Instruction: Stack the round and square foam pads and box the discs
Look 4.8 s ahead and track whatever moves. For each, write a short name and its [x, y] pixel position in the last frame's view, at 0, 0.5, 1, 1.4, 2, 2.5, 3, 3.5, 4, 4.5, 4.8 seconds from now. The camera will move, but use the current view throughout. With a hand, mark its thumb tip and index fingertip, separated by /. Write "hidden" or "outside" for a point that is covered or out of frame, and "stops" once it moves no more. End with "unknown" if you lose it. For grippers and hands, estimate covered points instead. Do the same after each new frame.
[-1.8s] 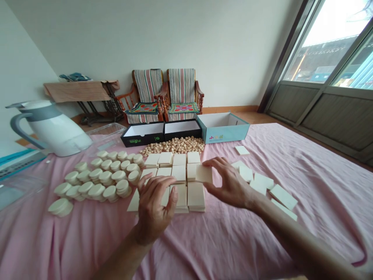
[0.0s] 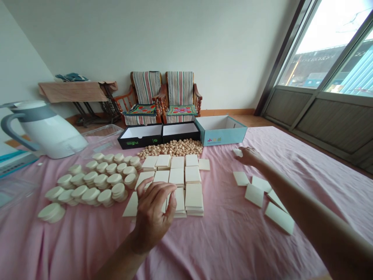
square foam pad: [238, 152] [239, 154] [207, 160] [204, 164] [204, 164] hidden hidden hidden hidden hidden hidden
square foam pad: [241, 178] [241, 178] [241, 178] [241, 178] [233, 172] [205, 161] [204, 162] [204, 162] hidden hidden hidden
square foam pad: [254, 195] [254, 195] [254, 195] [254, 195] [254, 195] [254, 195] [255, 199] [213, 164] [205, 160] stops
square foam pad: [261, 184] [261, 184] [261, 184] [261, 184] [261, 184] [261, 184] [261, 184] [261, 184] [261, 184] [260, 183] [228, 163]
right hand: [236, 156]/[237, 150] [239, 158]/[235, 150] [206, 166]/[203, 156] [233, 167]/[230, 161] [232, 178]/[227, 169] [205, 164]/[203, 155] [253, 204]/[247, 191] [212, 170]/[208, 158] [225, 159]/[222, 153] [258, 187]/[251, 176] [225, 165]/[226, 163]

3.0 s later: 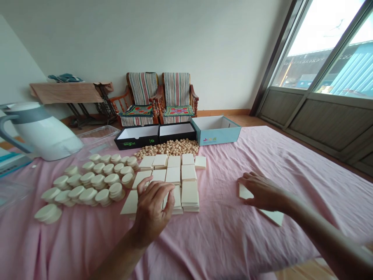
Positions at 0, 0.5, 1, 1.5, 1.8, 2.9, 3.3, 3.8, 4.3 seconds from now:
square foam pad: [245, 192] [208, 161] [201, 159] [201, 159] [201, 159] hidden hidden hidden hidden
square foam pad: [250, 178] [250, 178] [250, 178] [251, 179] [220, 160] [200, 159] [200, 159] [200, 159] hidden
square foam pad: [263, 192] [263, 192] [263, 192] [263, 192] [263, 192] [263, 192] [273, 196] [202, 153] [195, 158]
right hand: [246, 199]/[240, 187] [207, 168]/[203, 157] [219, 157]/[217, 151] [251, 184]/[244, 173] [220, 163]/[221, 161] [273, 195]/[258, 186] [279, 203]/[258, 190] [200, 159]/[204, 152] [199, 170]/[195, 153]

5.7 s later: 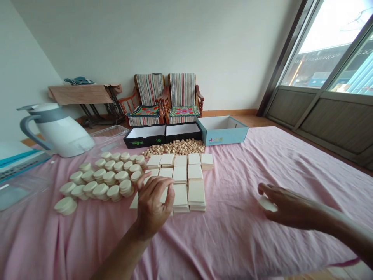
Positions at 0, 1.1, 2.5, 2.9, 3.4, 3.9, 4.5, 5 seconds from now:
square foam pad: [268, 204] [207, 156] stops
left hand: [171, 187]/[176, 186] [171, 190]/[177, 189] [191, 209]/[196, 209] [179, 224]/[185, 212] [139, 219]/[135, 192] [144, 217]/[143, 194] [146, 218]/[142, 189] [148, 218]/[145, 187]
right hand: [264, 207]/[257, 196] [210, 161]/[206, 152] unknown

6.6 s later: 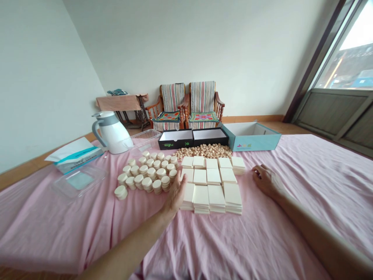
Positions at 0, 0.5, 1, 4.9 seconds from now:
right hand: [254, 173]/[252, 173] [254, 173]/[252, 173] [254, 172]/[252, 172] [252, 161]/[244, 163]

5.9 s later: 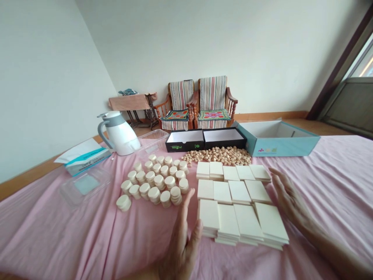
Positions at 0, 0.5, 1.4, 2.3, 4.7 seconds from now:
left hand: [197, 222]/[188, 194] [197, 227]/[190, 198] [201, 235]/[193, 207] [135, 156]/[137, 148] unknown
right hand: [276, 180]/[269, 170] [274, 177]/[270, 171] [275, 177]/[273, 177] [268, 182]/[272, 179] [269, 181]/[267, 176]

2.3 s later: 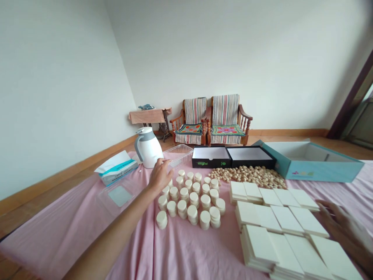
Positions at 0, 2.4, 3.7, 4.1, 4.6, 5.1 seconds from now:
black box with white interior: [249, 157] hidden [208, 138] [206, 145] [204, 149] [200, 157]
right hand: [315, 208]/[316, 205] [314, 206]/[308, 200] [241, 161]/[240, 158] [259, 171]/[259, 171] unknown

